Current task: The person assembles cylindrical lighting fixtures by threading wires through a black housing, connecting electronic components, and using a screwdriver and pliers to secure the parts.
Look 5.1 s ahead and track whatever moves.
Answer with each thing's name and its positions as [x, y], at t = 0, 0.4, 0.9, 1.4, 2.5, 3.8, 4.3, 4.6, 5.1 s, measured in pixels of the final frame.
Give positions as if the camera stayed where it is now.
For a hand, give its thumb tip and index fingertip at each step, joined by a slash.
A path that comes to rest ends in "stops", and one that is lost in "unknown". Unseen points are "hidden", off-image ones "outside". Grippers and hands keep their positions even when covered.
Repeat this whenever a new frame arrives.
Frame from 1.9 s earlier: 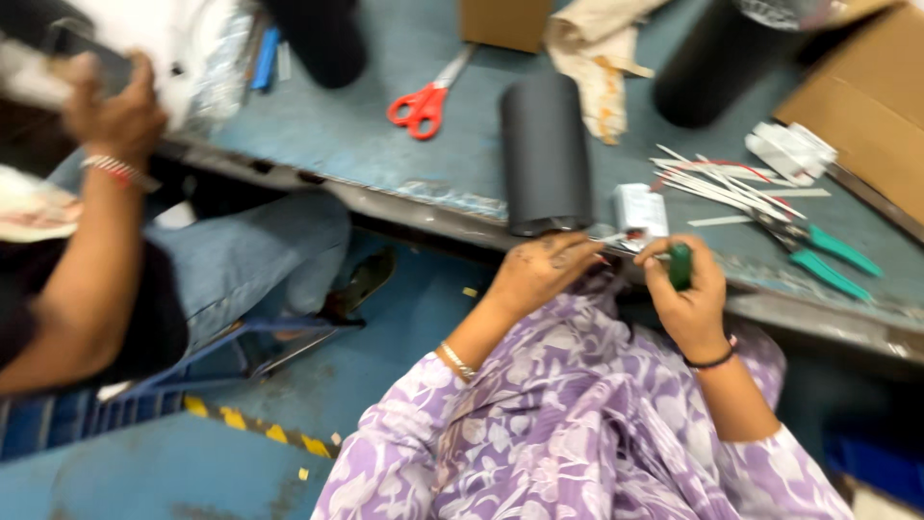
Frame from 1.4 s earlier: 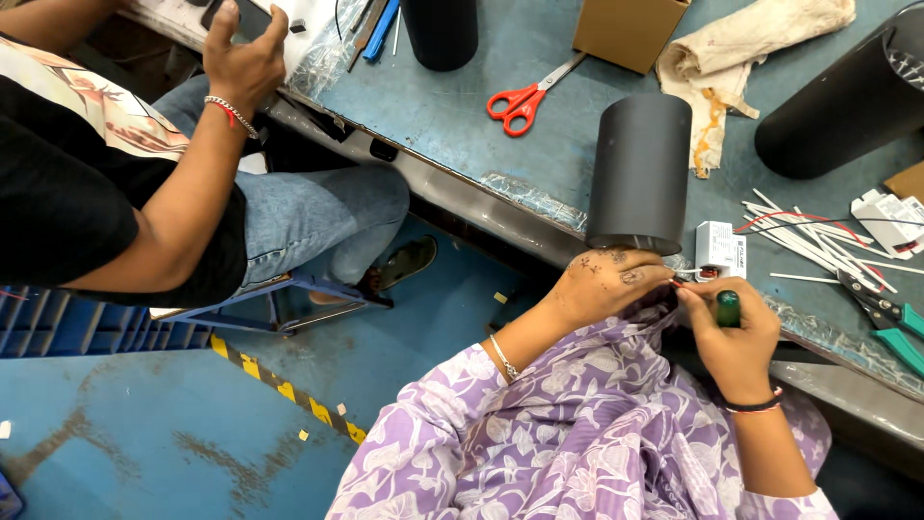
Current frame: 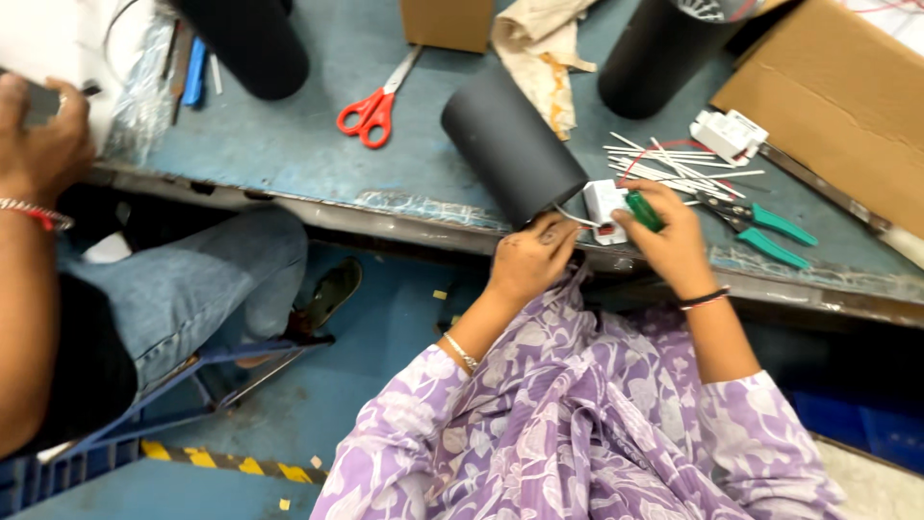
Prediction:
black cylindrical housing: [513, 144] [514, 145] [529, 138] [528, 136] [531, 137] [538, 135] [533, 131] [534, 138] [540, 139]
green screwdriver: [642, 211] [627, 215] [616, 210] [618, 211] [659, 195] [640, 211] [634, 214] [645, 225] [650, 324]
left hand: [574, 236]/[576, 225] [576, 238]/[582, 225] [575, 232]/[587, 216] [570, 232]/[583, 216] [566, 233]/[582, 216] [568, 237]/[579, 225] [569, 237]/[576, 231] [577, 239]/[588, 227] [589, 313]/[610, 279]
right hand: [616, 219]/[628, 206] [602, 216]/[623, 207] [593, 215]/[614, 201] [594, 217]/[616, 204] [666, 173]/[653, 192] [671, 190]/[632, 214] [666, 194]/[628, 217] [652, 214]/[634, 228] [617, 323]/[611, 330]

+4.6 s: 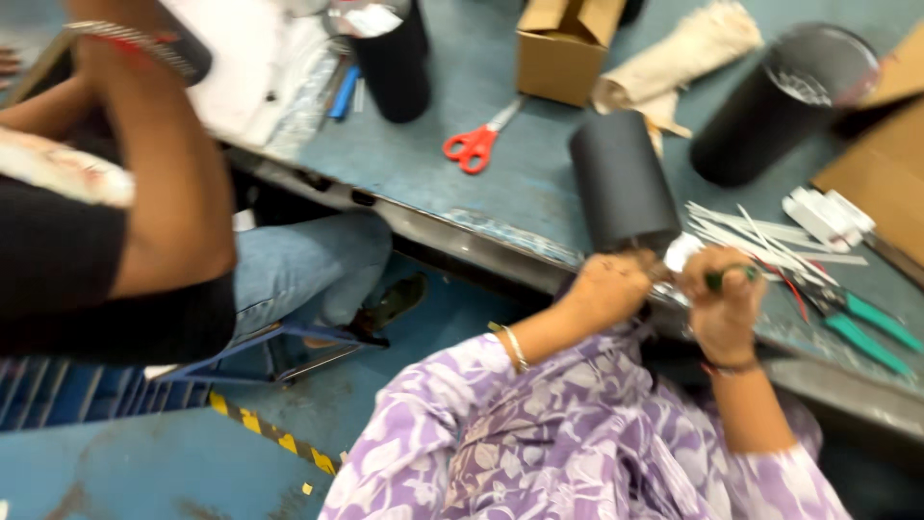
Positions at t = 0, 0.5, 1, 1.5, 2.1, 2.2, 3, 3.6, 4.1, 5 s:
green screwdriver: [722, 279] [709, 382] [664, 427] [657, 431] [659, 432] [661, 432] [676, 423] [674, 420] [673, 419] [802, 353]
left hand: [648, 283]/[662, 273] [648, 354]/[676, 326] [660, 384]/[653, 380] [656, 388]/[642, 380] [657, 392]/[644, 382] [658, 390]/[643, 382] [657, 388]/[655, 382] [654, 387]/[653, 379] [654, 386]/[653, 378] [605, 345]/[605, 337]
right hand: [731, 268]/[709, 281] [675, 372]/[668, 378] [640, 417]/[635, 403] [636, 421]/[629, 409] [645, 425]/[634, 409] [643, 423]/[634, 408] [652, 412]/[647, 399] [658, 411]/[646, 400] [653, 405]/[643, 398] [755, 342]/[776, 324]

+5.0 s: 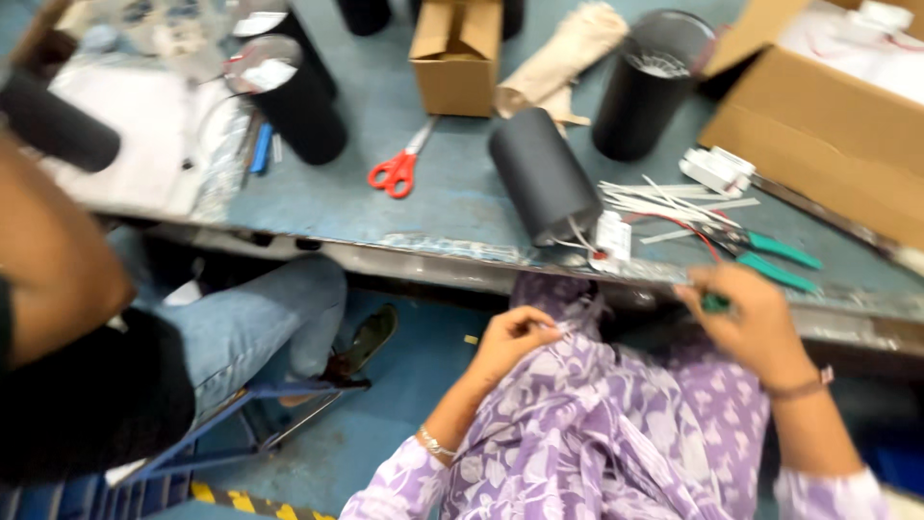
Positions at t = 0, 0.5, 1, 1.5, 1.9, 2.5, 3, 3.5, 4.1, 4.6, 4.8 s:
white LED driver with wires: [611, 241] [611, 241] [615, 243] [626, 242] [648, 237] [623, 272] [635, 268] [628, 275] stops
green screwdriver: [715, 302] [738, 170] [745, 220] stops
left hand: [554, 336]/[553, 329] [536, 327]/[535, 321] [546, 334]/[545, 327] [549, 335]/[549, 327] [579, 335]/[579, 325] [592, 309]/[585, 275] [613, 319]/[605, 281] [609, 326]/[608, 312] [608, 324]/[603, 319] [612, 318]/[605, 314] [611, 312]/[604, 312]
right hand: [678, 301]/[691, 281] [733, 177]/[732, 164] [650, 246]/[607, 230] [647, 250]/[602, 231] [665, 242]/[625, 219] [639, 281]/[621, 252] [636, 259]/[618, 229] [634, 260]/[617, 236] [635, 283]/[621, 259] stops

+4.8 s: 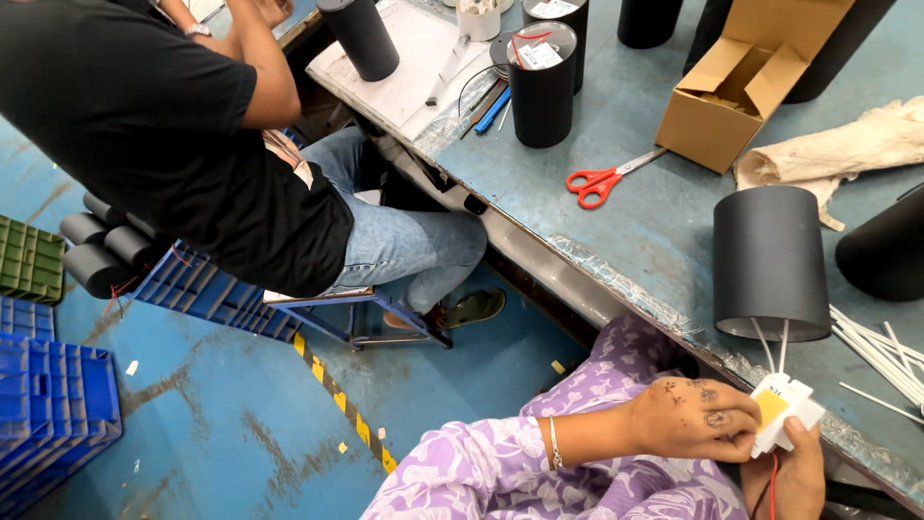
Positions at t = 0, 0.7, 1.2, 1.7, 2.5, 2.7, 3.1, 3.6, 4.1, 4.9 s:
yellow adhesive backing paper: [770, 407] [764, 408] [767, 408] [762, 408] [665, 350] [631, 342] [641, 336] [643, 323] [756, 138] hidden
left hand: [751, 433]/[744, 428] [743, 430]/[736, 419] [746, 427]/[740, 417] [740, 420]/[740, 407] [651, 350]/[641, 338] [618, 341]/[610, 332] [622, 335]/[612, 331] [626, 313]/[620, 311] [738, 144]/[719, 141] [774, 274]/[824, 213]

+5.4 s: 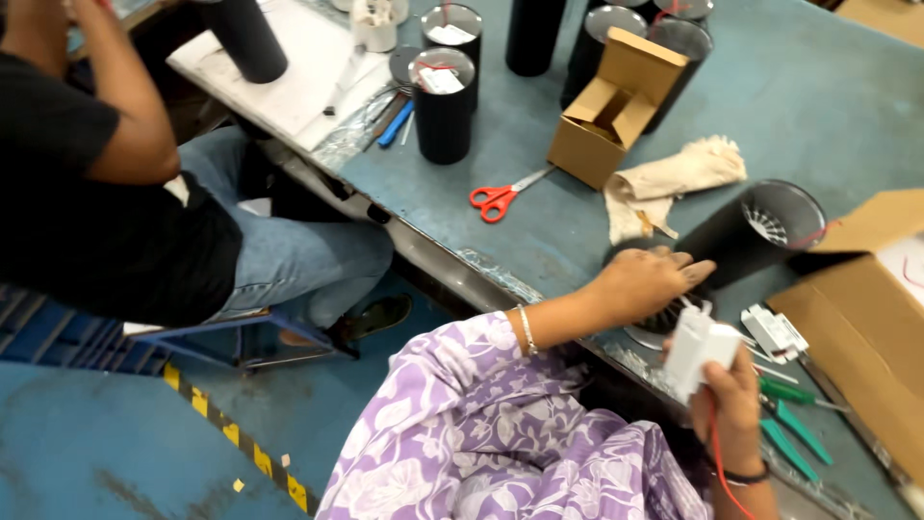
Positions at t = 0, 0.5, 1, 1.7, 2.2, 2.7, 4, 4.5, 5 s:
black cylindrical housing: [647, 292] [660, 290] [666, 299] [681, 285] [681, 282] [678, 284] [673, 282] [668, 285] [662, 285]
white LED driver with wires: [700, 351] [730, 310] [696, 278] [692, 279] [695, 283] [697, 287] [691, 284] [686, 284] [681, 286]
left hand: [674, 288]/[700, 269] [674, 269]/[688, 260] [685, 295]/[689, 258] [678, 326]/[683, 269] [683, 330]/[669, 287] [688, 332]/[678, 284] [679, 323]/[670, 311] [679, 321]/[674, 328] [682, 324]/[675, 329]
right hand: [707, 363]/[695, 330] [724, 330]/[745, 299] [689, 303]/[694, 289] [722, 332]/[710, 299] [732, 336]/[713, 309] [731, 339]/[716, 313] [704, 331]/[697, 313] [698, 330]/[693, 307] [697, 341]/[692, 306]

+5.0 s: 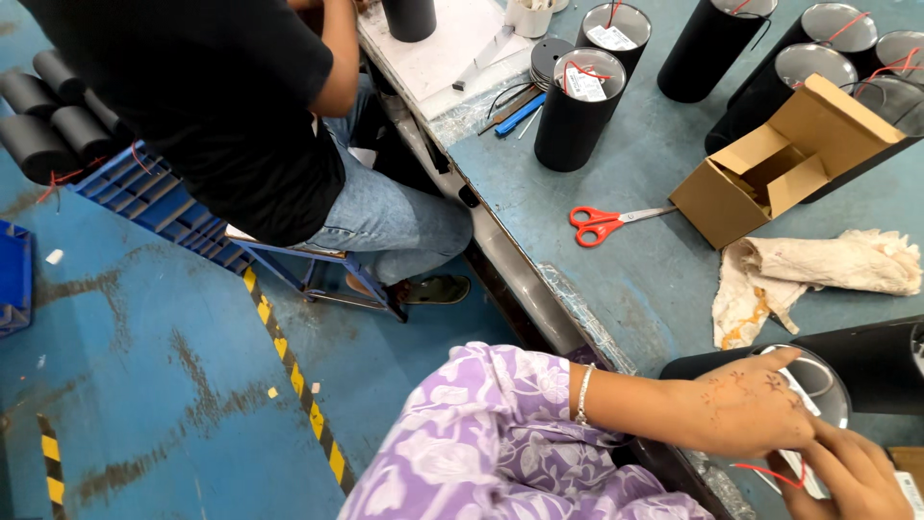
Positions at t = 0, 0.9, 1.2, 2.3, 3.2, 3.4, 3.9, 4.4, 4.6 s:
black cylindrical housing: [772, 390] [791, 413] [798, 411] [751, 395] [790, 397] [786, 375] [595, 218] [575, 140] [582, 114]
white LED driver with wires: [798, 402] [799, 417] [801, 411] [761, 393] [795, 400] [793, 375] [598, 213] [576, 118] [585, 89]
left hand: [784, 446]/[772, 447] [778, 379]/[823, 379] [782, 373]/[824, 379] [780, 341]/[800, 342] [770, 435]/[789, 347] [751, 430]/[759, 319] [617, 263]/[565, 199] [588, 172]/[538, 119] [590, 150]/[545, 98]
right hand: [791, 468]/[801, 429] outside outside [846, 348]/[811, 362] [911, 475]/[885, 497] outside outside outside outside

